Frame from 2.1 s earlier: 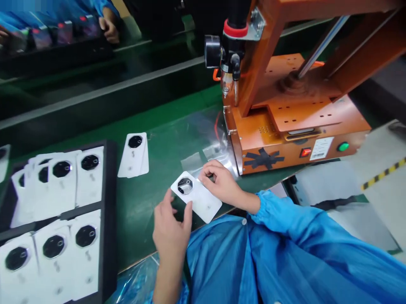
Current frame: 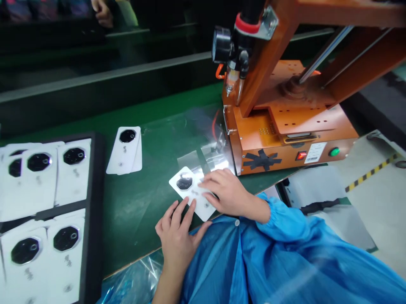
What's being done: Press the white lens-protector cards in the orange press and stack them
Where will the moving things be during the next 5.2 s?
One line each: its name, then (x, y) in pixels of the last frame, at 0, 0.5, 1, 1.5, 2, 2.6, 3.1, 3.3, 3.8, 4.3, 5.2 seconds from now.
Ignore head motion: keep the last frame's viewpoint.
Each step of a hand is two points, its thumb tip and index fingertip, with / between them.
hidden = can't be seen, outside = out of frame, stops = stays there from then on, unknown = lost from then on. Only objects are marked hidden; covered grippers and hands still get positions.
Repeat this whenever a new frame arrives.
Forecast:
white card with black lens ring: (193, 193) (219, 191) (279, 165) (335, 140) (297, 123) (304, 135) stops
white card with black lens ring: (299, 135) (299, 135) (299, 135) (292, 145) (262, 211) (273, 190) (288, 211) (298, 207) (327, 235) (329, 226) (329, 226)
right hand: (203, 194)/(198, 186) (234, 206)/(226, 205) unknown

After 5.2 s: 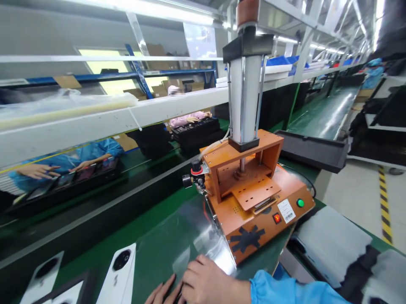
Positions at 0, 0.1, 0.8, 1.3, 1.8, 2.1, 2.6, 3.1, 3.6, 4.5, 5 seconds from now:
white card with black lens ring: (46, 275) (46, 275) (46, 275) (72, 251) (92, 231) (148, 267) outside outside outside outside outside
small clear film: hidden hidden outside outside outside outside (184, 301) (178, 299) (176, 301) (176, 303) hidden
right hand: (183, 294)/(189, 290) (185, 296)/(190, 289) (230, 302)/outside outside outside outside (196, 297)/(198, 303) (179, 285)/(180, 290) (180, 291)/(182, 297) (180, 291)/(183, 291) outside

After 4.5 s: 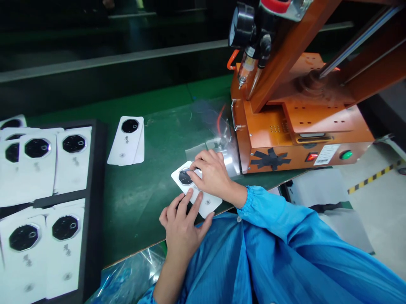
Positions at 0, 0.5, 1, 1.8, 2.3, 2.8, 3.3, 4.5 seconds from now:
white card with black lens ring: (312, 135) (312, 135) (312, 135) (312, 135) (312, 135) (310, 137) (259, 202) (265, 185)
white card with black lens ring: (197, 188) (196, 191) (310, 196) outside outside (397, 146) (329, 121) (329, 131)
left hand: (208, 212)/(202, 195) (205, 216)/(201, 202) (212, 169)/(205, 155) (294, 149)/(278, 149) (298, 142)/(276, 142) (321, 133)/(309, 130) (256, 208)/(251, 215) (262, 196)/(260, 197)
right hand: (190, 170)/(192, 172) (213, 217)/(199, 204) (321, 231)/(297, 214) outside/(397, 220) outside/(400, 216) (359, 162)/(361, 151) (320, 133)/(303, 126) (344, 174)/(346, 158)

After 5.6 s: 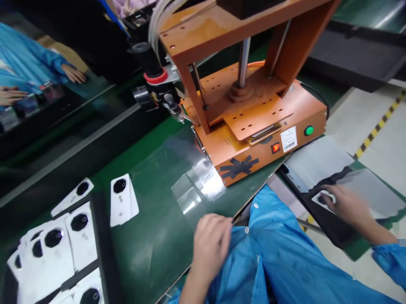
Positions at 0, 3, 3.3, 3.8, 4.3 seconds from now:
white card with black lens ring: (72, 197) (166, 221) (185, 219) (186, 215) (186, 215)
small clear film: hidden (200, 222) (173, 207) stops
left hand: (228, 227)/(233, 221) (160, 213)/(139, 200) (185, 234)/(164, 224) (204, 232)/(193, 223) (205, 233)/(193, 223)

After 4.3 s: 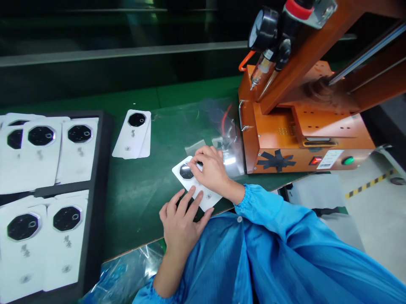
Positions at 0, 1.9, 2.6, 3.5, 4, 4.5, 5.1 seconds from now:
white card with black lens ring: (320, 140) (320, 140) (320, 140) (320, 140) (333, 133) (277, 208) (290, 198)
white card with black lens ring: (197, 183) (306, 195) (385, 194) (390, 192) (374, 165) (317, 126) (324, 139)
right hand: (189, 164)/(192, 166) (335, 228)/(315, 213) (397, 231)/(381, 214) (392, 223)/(387, 209) (370, 191)/(371, 181) (320, 135)/(307, 129) (343, 153)/(336, 143)

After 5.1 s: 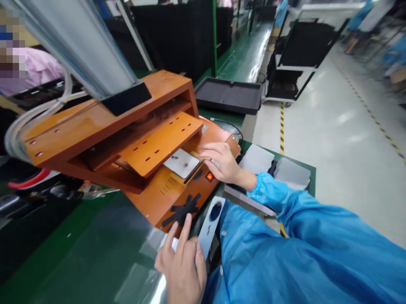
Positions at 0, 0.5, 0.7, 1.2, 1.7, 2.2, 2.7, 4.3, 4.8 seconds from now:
white card with black lens ring: (211, 226) (204, 222) (223, 231) (284, 194) (277, 192) (270, 198) (270, 198) (270, 198) hidden
small clear film: hidden hidden hidden hidden hidden (114, 264) (103, 277) hidden outside
left hand: (198, 248)/(200, 248) (196, 244)/(195, 242) (211, 252)/(214, 241) (226, 252)/(228, 242) (191, 282)/(195, 270) (104, 277)/(100, 269) (106, 281)/(108, 277) outside outside
right hand: (207, 162)/(200, 158) (237, 166)/(229, 158) (230, 228)/(225, 209) (288, 195)/(287, 195) (277, 189)/(275, 185) outside (103, 281)/(104, 280) (177, 275)/(170, 282) outside

